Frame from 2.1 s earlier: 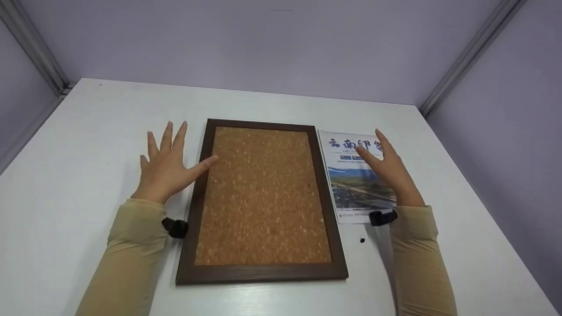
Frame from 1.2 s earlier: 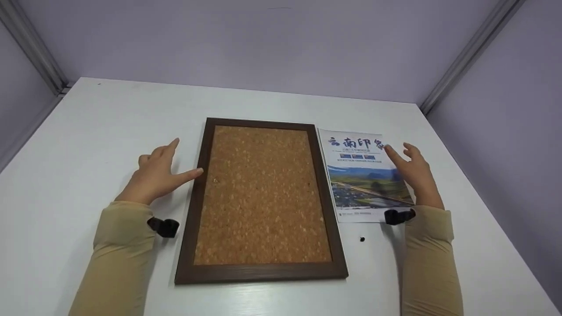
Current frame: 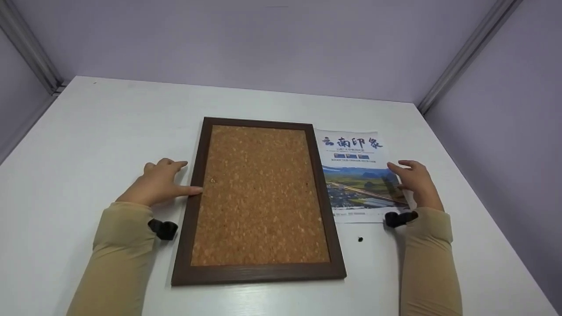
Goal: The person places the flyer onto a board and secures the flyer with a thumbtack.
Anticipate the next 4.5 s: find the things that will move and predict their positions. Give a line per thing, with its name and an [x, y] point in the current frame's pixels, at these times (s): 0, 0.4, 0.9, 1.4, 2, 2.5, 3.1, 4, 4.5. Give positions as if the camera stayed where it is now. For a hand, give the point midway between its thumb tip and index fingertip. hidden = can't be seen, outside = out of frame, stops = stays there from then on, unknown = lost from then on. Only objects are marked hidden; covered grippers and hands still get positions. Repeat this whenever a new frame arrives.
printed travel flyer: [359, 175] [359, 174] [363, 167] [372, 156] [378, 144] [371, 148] [375, 150] [379, 150] [389, 155]
left hand: [197, 174] [197, 174] [198, 175] [198, 174] [201, 175] [224, 200] [255, 184] [294, 162] [302, 143]
right hand: [393, 161] [395, 159] [398, 160] [410, 151] [419, 145] stops

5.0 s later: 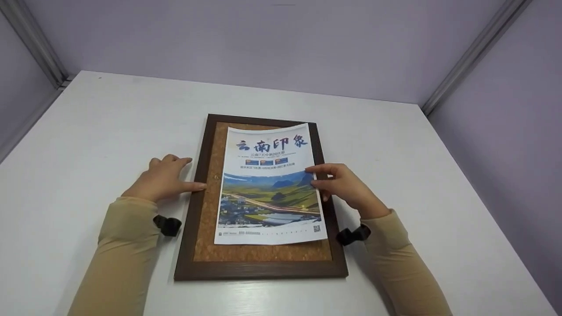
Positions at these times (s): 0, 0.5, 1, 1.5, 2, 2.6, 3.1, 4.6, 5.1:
left hand: [201, 170] [207, 163] [207, 164] [207, 162] stops
right hand: [308, 175] [308, 178] [308, 183] [308, 184] [308, 183] [324, 173] [340, 173] [349, 193] [355, 212]

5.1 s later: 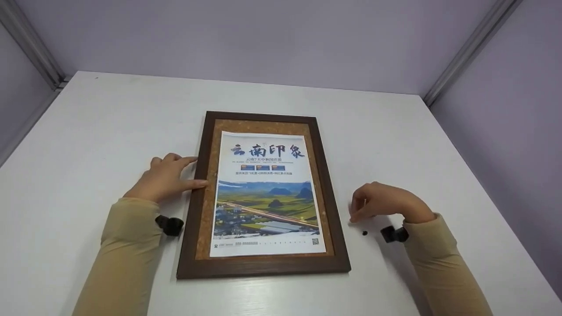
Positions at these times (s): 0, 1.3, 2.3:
small black thumbtack: [364, 233] [347, 200] [306, 151]
right hand: [355, 218] [347, 196] [309, 143]

